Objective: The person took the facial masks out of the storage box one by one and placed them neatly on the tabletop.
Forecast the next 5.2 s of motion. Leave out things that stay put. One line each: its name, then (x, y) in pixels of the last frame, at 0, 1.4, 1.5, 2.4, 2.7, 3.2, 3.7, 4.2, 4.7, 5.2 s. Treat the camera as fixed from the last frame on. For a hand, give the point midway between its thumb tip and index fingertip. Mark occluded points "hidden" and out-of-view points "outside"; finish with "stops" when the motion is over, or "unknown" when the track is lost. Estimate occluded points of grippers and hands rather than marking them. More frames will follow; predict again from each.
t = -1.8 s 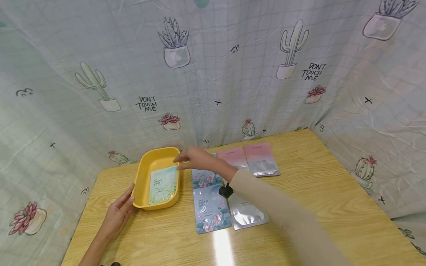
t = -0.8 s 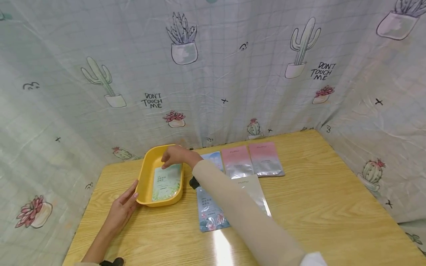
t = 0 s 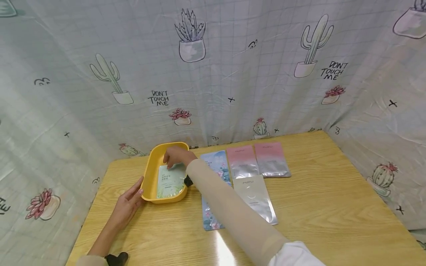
green floral facial mask packet: (171, 182) (161, 180) (160, 179) (159, 180) (159, 179) (161, 173) (172, 160) (188, 153) (205, 153) (213, 154)
right hand: (163, 166) (160, 170) (160, 171) (164, 175) (162, 171) (174, 163) (179, 154) (196, 149) (212, 147) (219, 145)

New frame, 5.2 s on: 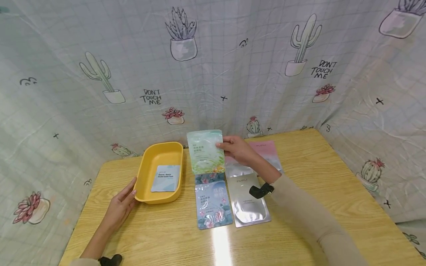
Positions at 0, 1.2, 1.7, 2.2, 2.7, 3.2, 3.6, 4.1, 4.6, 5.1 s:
green floral facial mask packet: (206, 152) (236, 152) (245, 153) (258, 153) (280, 160) (290, 186) (285, 194) stops
right hand: (212, 143) (245, 145) (256, 147) (266, 145) (286, 152) (293, 177) (291, 188) (289, 184) (291, 188) (291, 189)

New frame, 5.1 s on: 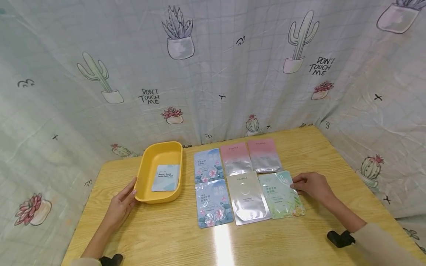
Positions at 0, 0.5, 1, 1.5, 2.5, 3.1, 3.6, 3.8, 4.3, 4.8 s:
right hand: (291, 186) (292, 185) (295, 181) (287, 171) (228, 167) (199, 165) (181, 165) (175, 165) (159, 165) (154, 165)

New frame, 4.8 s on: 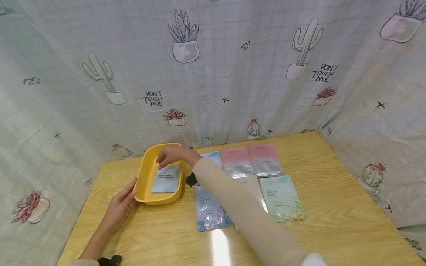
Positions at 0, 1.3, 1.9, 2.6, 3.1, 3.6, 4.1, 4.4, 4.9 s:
small light blue mask packet: (166, 180) (166, 180) (163, 184) (157, 182) (156, 171) (157, 164) (158, 158) (161, 156) (174, 152)
right hand: (155, 166) (163, 169) (156, 174) (154, 174) (154, 161) (155, 156) (156, 149) (158, 147) (174, 142)

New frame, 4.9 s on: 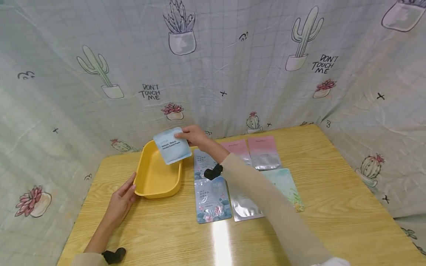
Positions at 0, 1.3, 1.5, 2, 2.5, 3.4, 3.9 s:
small light blue mask packet: (172, 146) (205, 161) (210, 162) (220, 179) (223, 214) (220, 240) (219, 240)
right hand: (173, 137) (211, 153) (215, 154) (226, 171) (228, 206) (230, 231) (226, 229)

